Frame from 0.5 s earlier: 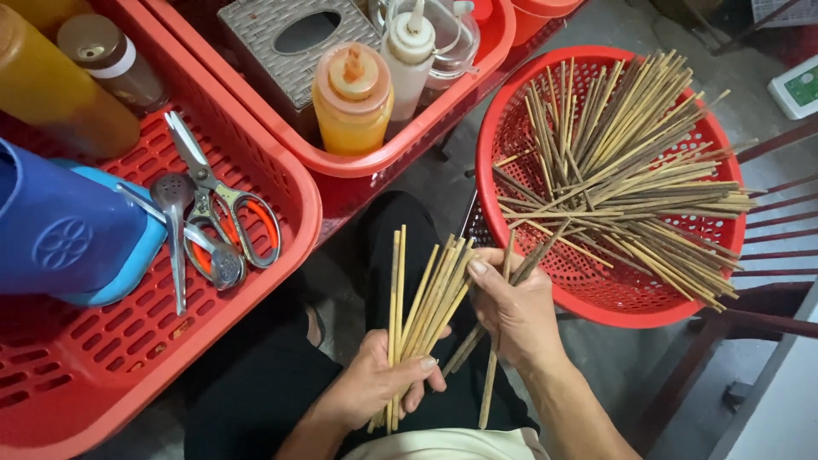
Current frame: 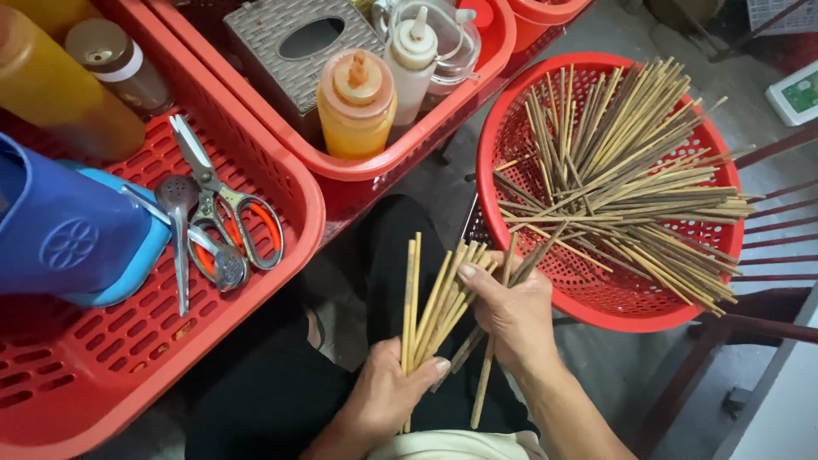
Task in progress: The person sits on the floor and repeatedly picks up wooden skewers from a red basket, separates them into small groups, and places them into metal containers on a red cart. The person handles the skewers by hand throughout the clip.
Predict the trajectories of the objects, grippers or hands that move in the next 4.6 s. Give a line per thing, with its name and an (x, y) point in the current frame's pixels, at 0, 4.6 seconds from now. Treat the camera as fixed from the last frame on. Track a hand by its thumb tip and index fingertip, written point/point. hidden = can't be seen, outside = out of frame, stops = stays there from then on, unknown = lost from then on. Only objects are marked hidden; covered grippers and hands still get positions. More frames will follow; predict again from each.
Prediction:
bunch of light wooden chopsticks: (428, 326) (418, 287)
left hand: (443, 362)/(439, 365) (434, 328)/(419, 343)
right hand: (460, 265)/(471, 269) (511, 211)/(526, 179)

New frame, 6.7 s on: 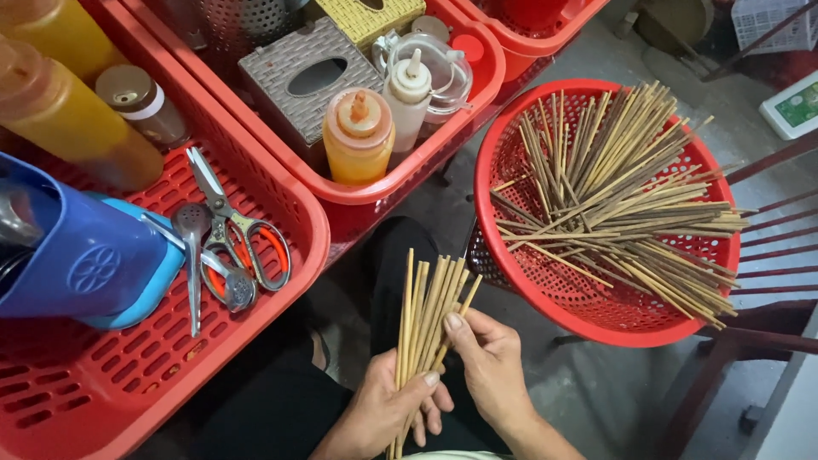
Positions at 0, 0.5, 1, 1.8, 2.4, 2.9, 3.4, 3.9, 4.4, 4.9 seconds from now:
small bunch of brown wooden chopsticks: hidden hidden hidden hidden (496, 302) (481, 301) (484, 314) (492, 318) (492, 315) (500, 299)
left hand: (440, 369)/(444, 368) (434, 366)/(450, 370) (429, 367)/(438, 364) (430, 373)/(432, 369) (434, 381)/(436, 387) (431, 374)/(421, 344) (440, 373)/(447, 368) (439, 374)/(440, 378) (442, 375)/(451, 390) (446, 373)/(459, 379)
right hand: (448, 316)/(446, 346) (462, 313)/(441, 304) (459, 301)/(453, 290) (441, 343)/(436, 333) (475, 308)/(462, 300) (432, 308)/(452, 294) (451, 306)/(434, 300) (464, 301)/(447, 288) (456, 308)/(452, 304) (484, 273)/(466, 283)

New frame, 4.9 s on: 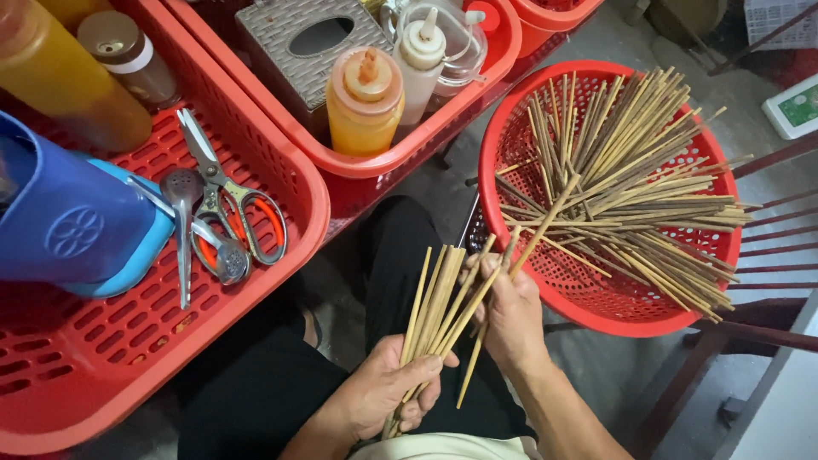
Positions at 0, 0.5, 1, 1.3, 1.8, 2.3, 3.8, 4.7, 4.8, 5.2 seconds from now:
bunch of light wooden chopsticks: (428, 332) (430, 331) (393, 326) (397, 329) (400, 327) (400, 329) (417, 292) (428, 327) (422, 325) (417, 328)
small bunch of brown wooden chopsticks: (501, 284) (499, 283) (553, 293) (511, 306) (422, 400) (423, 408) (467, 348) (506, 280) (507, 277) (532, 292)
left hand: (442, 356)/(455, 362) (445, 359)/(449, 375) (414, 354)/(418, 343) (416, 353)/(423, 344) (419, 343)/(415, 357) (414, 351)/(402, 349) (446, 286)/(456, 301) (452, 314)/(456, 320) (445, 315)/(446, 313) (433, 312)/(453, 299)
right hand: (486, 257)/(467, 266) (485, 261)/(465, 269) (569, 261)/(549, 272) (504, 288)/(489, 295) (408, 396)/(393, 368) (419, 383)/(389, 384) (447, 366)/(476, 357) (468, 267)/(473, 287) (478, 267)/(474, 284) (511, 269)/(500, 290)

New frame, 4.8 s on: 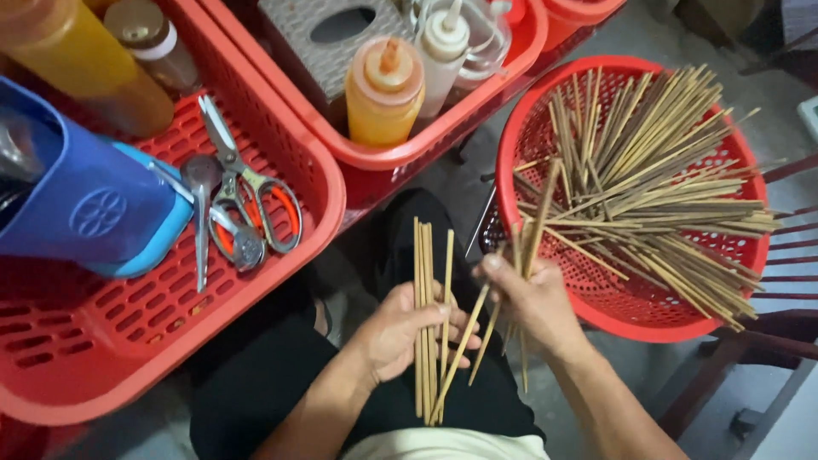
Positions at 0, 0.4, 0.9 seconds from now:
small bunch of brown wooden chopsticks: (518, 275) (543, 291) (561, 282)
left hand: (452, 311)/(454, 309) (441, 307)/(461, 295) (439, 305)/(462, 292)
right hand: (488, 263)/(484, 281) (521, 267)/(509, 288) (542, 255)/(526, 267)

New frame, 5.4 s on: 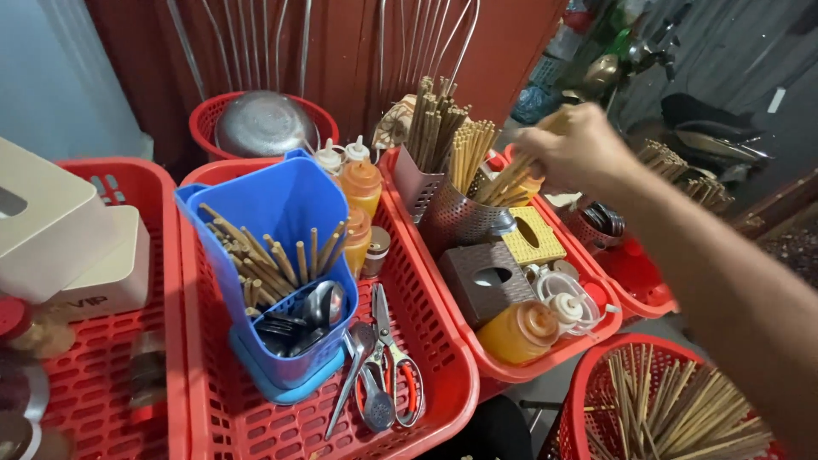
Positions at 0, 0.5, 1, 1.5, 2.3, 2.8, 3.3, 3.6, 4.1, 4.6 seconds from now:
small bunch of brown wooden chopsticks: (521, 164) (502, 190) stops
right hand: (526, 144)/(521, 160) (517, 119)/(516, 103) (571, 188)/(549, 188) outside outside outside outside outside outside outside

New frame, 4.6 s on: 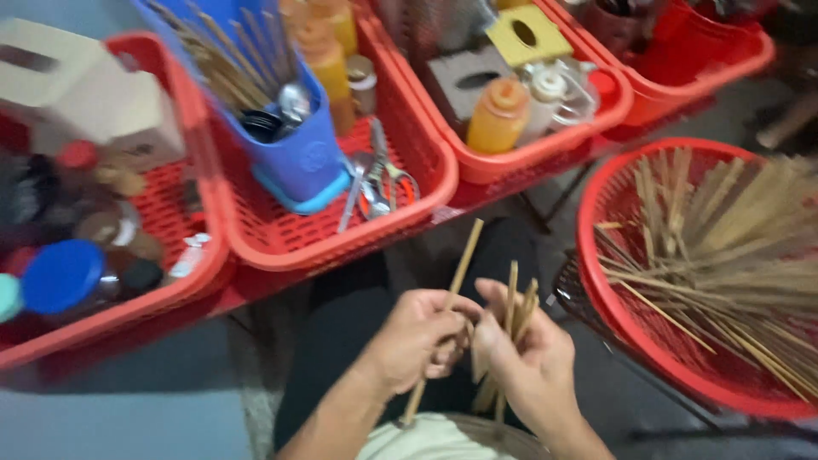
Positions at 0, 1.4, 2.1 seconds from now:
bunch of light wooden chopsticks: (479, 335) (430, 275) (451, 276)
left hand: (464, 329)/(480, 318) (464, 266)/(452, 275) (431, 227)/(443, 256)
right hand: (485, 322)/(484, 289) (480, 302)/(482, 269) (534, 289)/(506, 287)

